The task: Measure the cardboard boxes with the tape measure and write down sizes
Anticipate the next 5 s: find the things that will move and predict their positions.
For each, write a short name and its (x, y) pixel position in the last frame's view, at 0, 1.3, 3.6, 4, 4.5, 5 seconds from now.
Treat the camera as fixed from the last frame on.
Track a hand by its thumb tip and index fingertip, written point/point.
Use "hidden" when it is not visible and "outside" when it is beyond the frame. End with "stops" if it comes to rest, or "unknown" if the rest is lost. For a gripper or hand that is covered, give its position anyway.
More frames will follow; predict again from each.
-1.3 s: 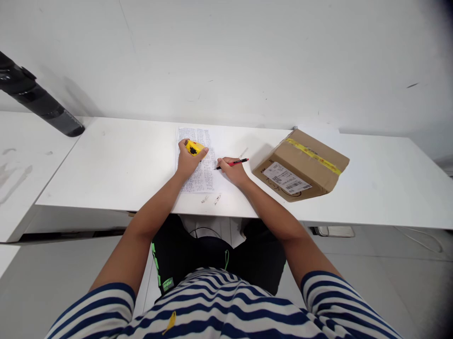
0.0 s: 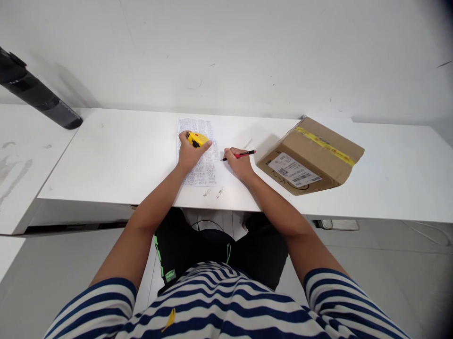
yellow tape measure: (197, 139) (331, 221) (321, 184) (352, 228) (321, 221) (312, 223)
red and black pen: (239, 155) (215, 155) stops
cardboard box with yellow tape: (310, 156) (310, 156) (310, 156) (316, 152) (273, 144) (304, 155)
left hand: (209, 143)/(191, 133) (300, 161)/(277, 163) (426, 105)/(394, 115) (361, 149)/(350, 129) (257, 122)/(266, 133) (306, 184)/(282, 191)
right hand: (224, 149)/(227, 161) (320, 221)/(328, 210) (314, 187)/(303, 183) (344, 222)/(315, 203) (324, 229)/(289, 201) (302, 246)/(290, 205)

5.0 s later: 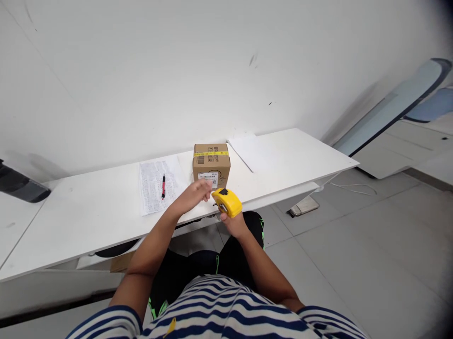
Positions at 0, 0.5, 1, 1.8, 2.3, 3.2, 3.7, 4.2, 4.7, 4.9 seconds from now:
yellow tape measure: (227, 202) (234, 188) (259, 149) (241, 150) (200, 205) (152, 175) (158, 175) (160, 180) stops
red and black pen: (163, 186) (163, 186) (163, 186) (163, 186) (163, 186) (164, 189) (187, 181) (189, 182) stops
left hand: (211, 180)/(208, 190) (216, 180)/(213, 190) (187, 154)/(182, 162) (199, 154)/(193, 163) (185, 204)/(198, 209) (157, 169)/(148, 167) (167, 174)/(156, 168) (154, 169)/(158, 170) stops
right hand: (220, 215)/(219, 197) (232, 197)/(235, 184) (261, 150)/(259, 153) (241, 156)/(241, 156) (204, 213)/(204, 197) (173, 183)/(170, 183) (175, 179)/(181, 181) (176, 179)/(182, 189) (178, 180)/(182, 189) (180, 179)/(183, 188)

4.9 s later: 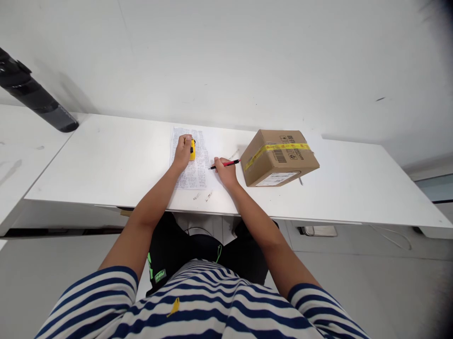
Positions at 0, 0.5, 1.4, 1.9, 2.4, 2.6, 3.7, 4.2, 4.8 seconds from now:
yellow tape measure: (191, 150) (191, 149) (192, 149) (187, 150) (187, 165) (202, 172) outside (371, 333) (304, 170)
red and black pen: (224, 165) (225, 165) (227, 165) (226, 165) (199, 167) (195, 162) stops
left hand: (189, 135)/(192, 138) (189, 135)/(192, 139) (192, 137)/(192, 140) (192, 139)/(191, 137) (197, 156)/(191, 153) (217, 166)/(209, 162) (279, 106)/(263, 110) (296, 129)/(281, 129) (295, 128)/(280, 125)
right hand: (215, 158)/(215, 170) (217, 157)/(214, 168) (218, 158)/(216, 168) (218, 157)/(216, 167) (208, 166)/(205, 153) (193, 183)/(203, 154) unknown

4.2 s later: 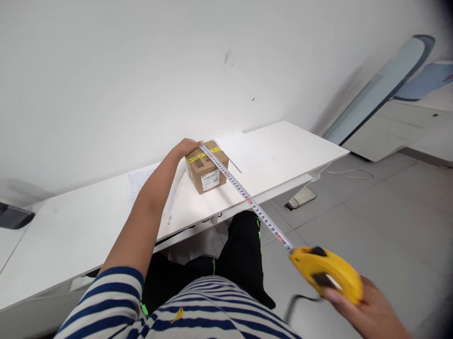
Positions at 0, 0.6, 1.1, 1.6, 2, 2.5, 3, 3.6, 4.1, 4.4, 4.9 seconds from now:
yellow tape measure: (326, 273) (223, 170) (225, 166) (224, 167) (254, 140) (223, 153) (247, 183) (235, 157) (245, 163) (227, 222) (230, 237)
cardboard box with yellow tape: (207, 167) (207, 167) (207, 167) (207, 167) (207, 167) (207, 167) (207, 167) (207, 167) (207, 167) (207, 167) (194, 166)
left hand: (206, 146)/(200, 149) (206, 146)/(198, 147) (206, 147)/(199, 148) (194, 137)/(188, 139) (172, 172)/(166, 173) (210, 158)/(213, 173) (207, 162)/(199, 170) (200, 160)/(193, 165) (194, 157)/(185, 165) (219, 218)/(213, 233) (200, 172)/(193, 147)

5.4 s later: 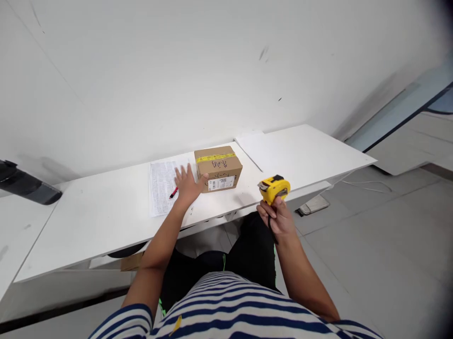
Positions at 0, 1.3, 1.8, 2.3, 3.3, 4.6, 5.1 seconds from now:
yellow tape measure: (275, 188) (270, 148) (250, 149) (187, 244) (167, 182) (164, 180) (163, 183)
red and black pen: (174, 192) (174, 192) (174, 192) (174, 192) (200, 186) stops
left hand: (207, 173)/(192, 162) (191, 155)/(183, 162) (204, 164)/(195, 173) (172, 239)/(199, 241) (173, 185)/(167, 178) (170, 178)/(165, 172) (162, 180)/(156, 179)
right hand: (275, 196)/(271, 196) (272, 153)/(273, 141) (257, 156)/(255, 141) (199, 251)/(187, 243) (189, 180)/(190, 186) (185, 186)/(193, 192) (186, 187)/(195, 192)

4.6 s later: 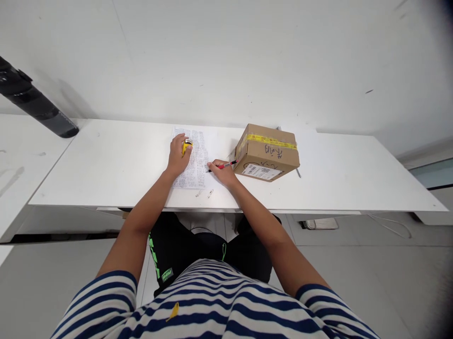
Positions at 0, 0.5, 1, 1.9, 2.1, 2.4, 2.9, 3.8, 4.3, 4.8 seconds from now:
yellow tape measure: (186, 147) (183, 150) (184, 153) (186, 154) (186, 154) (192, 158) (325, 177) (313, 138) (256, 191) (287, 191)
red and black pen: (222, 167) (223, 167) (224, 167) (224, 167) (208, 168) (203, 174) (203, 174) (203, 174) (203, 174) hidden
left hand: (194, 146)/(189, 138) (183, 145)/(177, 142) (186, 147)/(179, 146) (190, 149)/(181, 149) (189, 148)/(181, 147) (198, 152)/(186, 151) (275, 126)/(257, 136) (260, 138)/(244, 146) (272, 105)/(265, 114) unknown
right hand: (208, 162)/(214, 170) (209, 162)/(216, 171) (210, 163)/(218, 171) (210, 162)/(212, 168) (211, 163)/(209, 152) (203, 171)/(217, 144) (324, 189)/(329, 176) (325, 143)/(317, 135) (301, 214)/(310, 197) (281, 205)/(285, 190)

